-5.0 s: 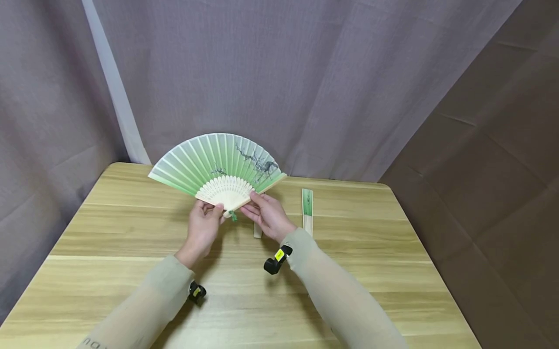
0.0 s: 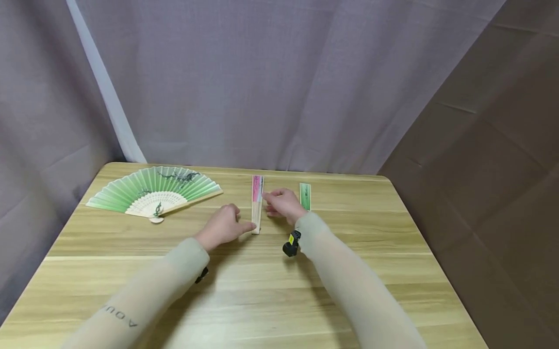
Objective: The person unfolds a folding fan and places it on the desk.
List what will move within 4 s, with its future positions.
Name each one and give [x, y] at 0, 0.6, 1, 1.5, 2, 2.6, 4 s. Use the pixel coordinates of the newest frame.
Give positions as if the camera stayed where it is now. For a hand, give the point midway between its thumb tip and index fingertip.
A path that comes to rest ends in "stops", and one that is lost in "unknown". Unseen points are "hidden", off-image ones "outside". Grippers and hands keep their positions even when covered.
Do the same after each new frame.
pink folding fan: [257, 203] [257, 201] [255, 201] [260, 199] [257, 194] [248, 195] [248, 197]
left hand: [257, 221] [265, 230] [265, 230] [265, 230] [260, 218] [253, 214] [253, 213]
right hand: [276, 195] [271, 203] [268, 206] [271, 203] [270, 194] [260, 197] [258, 201]

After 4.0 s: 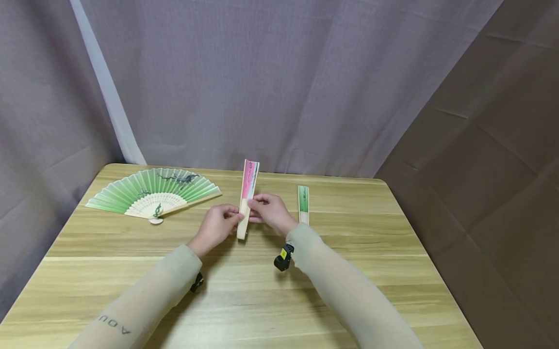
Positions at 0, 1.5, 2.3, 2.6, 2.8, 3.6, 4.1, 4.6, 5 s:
pink folding fan: [247, 198] [245, 194] [241, 189] [239, 186] [238, 183] [232, 178] [228, 175] [222, 171] [224, 172]
left hand: [253, 214] [248, 214] [245, 210] [243, 206] [241, 203] [234, 200] [227, 198] [221, 197] [221, 199]
right hand: [257, 202] [261, 203] [267, 201] [269, 200] [269, 200] [270, 199] [267, 199] [263, 198] [261, 199]

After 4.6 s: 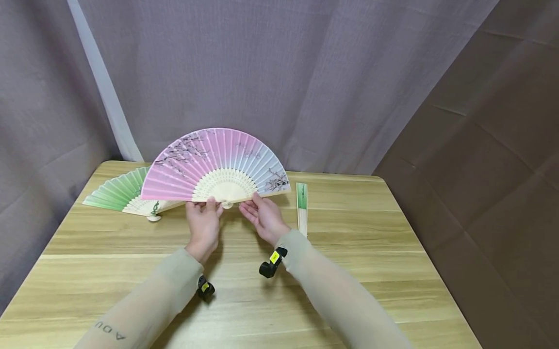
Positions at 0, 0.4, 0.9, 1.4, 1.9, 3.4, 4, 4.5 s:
pink folding fan: [220, 168] [221, 169] [223, 176] [218, 214] [217, 233] [213, 236] stops
left hand: [219, 195] [219, 196] [211, 195] [201, 234] [200, 253] [209, 253] [260, 225] [306, 219]
right hand: [262, 195] [260, 197] [269, 200] [272, 232] [270, 248] [294, 223] [314, 205] [325, 195]

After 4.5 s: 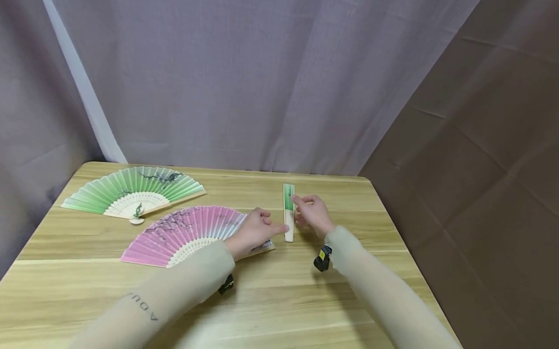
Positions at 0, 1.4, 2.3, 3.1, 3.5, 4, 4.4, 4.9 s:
green folding fan: [289, 211] [294, 208] [274, 197] [265, 195] [265, 194] [266, 193] [264, 191] [263, 187]
left hand: [288, 220] [298, 234] [277, 218] [269, 218] [269, 215] [268, 215] [266, 211] [265, 208]
right hand: [306, 199] [303, 212] [283, 201] [273, 200] [273, 199] [274, 200] [277, 200] [281, 200]

